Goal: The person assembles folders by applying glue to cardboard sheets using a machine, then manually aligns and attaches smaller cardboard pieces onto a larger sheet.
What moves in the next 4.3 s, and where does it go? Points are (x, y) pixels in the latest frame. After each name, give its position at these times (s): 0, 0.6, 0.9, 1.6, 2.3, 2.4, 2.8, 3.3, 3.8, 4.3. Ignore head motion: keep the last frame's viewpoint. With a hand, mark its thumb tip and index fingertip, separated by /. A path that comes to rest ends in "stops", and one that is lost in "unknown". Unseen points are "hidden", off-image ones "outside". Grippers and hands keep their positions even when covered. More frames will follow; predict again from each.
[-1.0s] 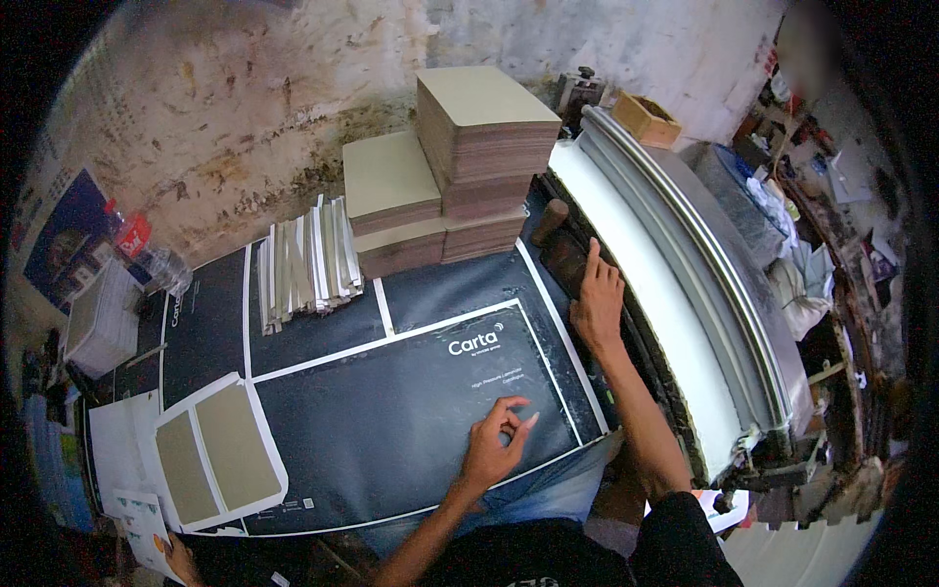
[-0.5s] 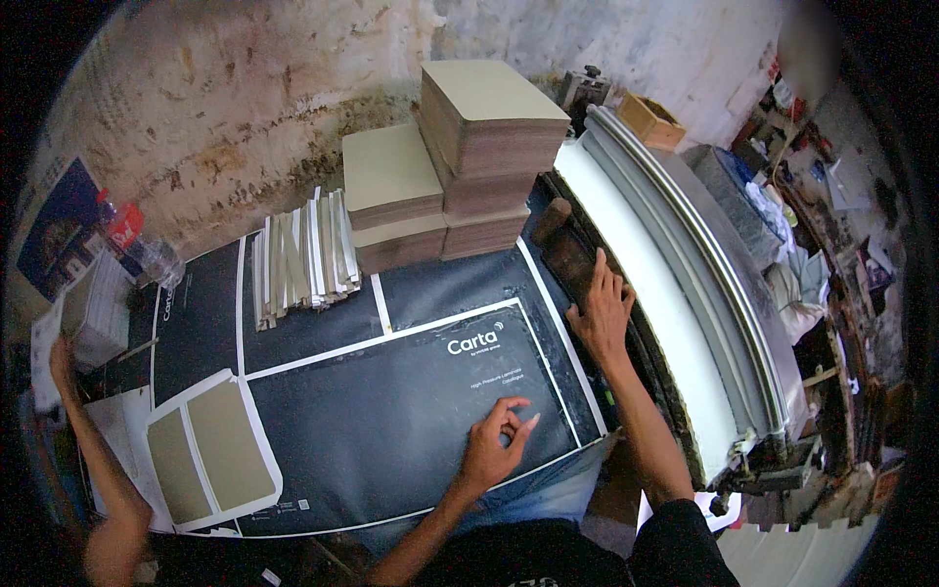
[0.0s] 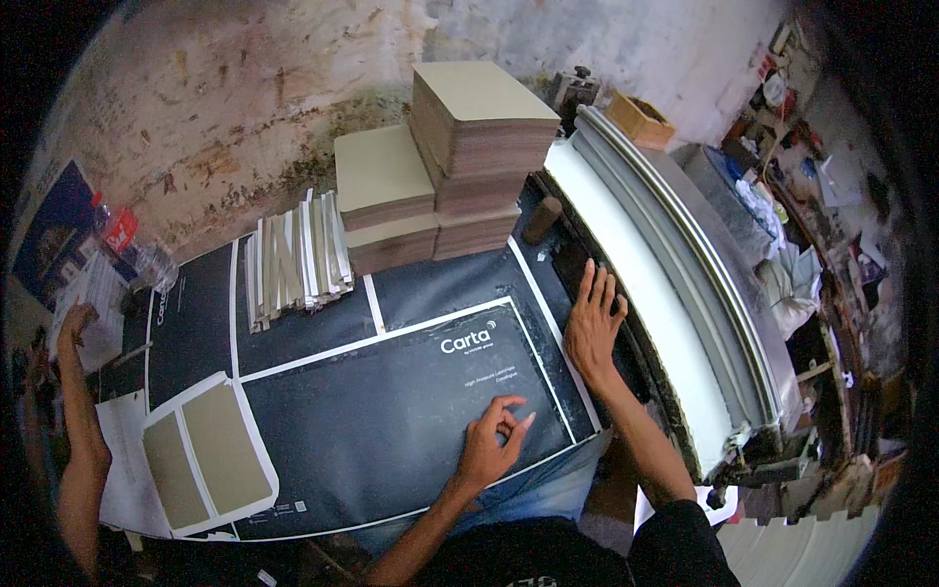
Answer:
left hand: (530, 421)/(521, 403) (532, 425)/(524, 407) (531, 426)/(522, 409) (523, 341)/(516, 328) (528, 357)/(525, 343) (522, 353)/(518, 340) (528, 356)/(522, 342) (532, 355)/(527, 342) stops
right hand: (586, 306)/(593, 263) (553, 311)/(567, 284) (551, 313)/(561, 283) (810, 482)/(800, 475) (792, 457)/(780, 458) (792, 452)/(772, 450) (779, 449)/(775, 447) (787, 452)/(782, 445) (783, 457)/(778, 462) (779, 453)/(779, 446)

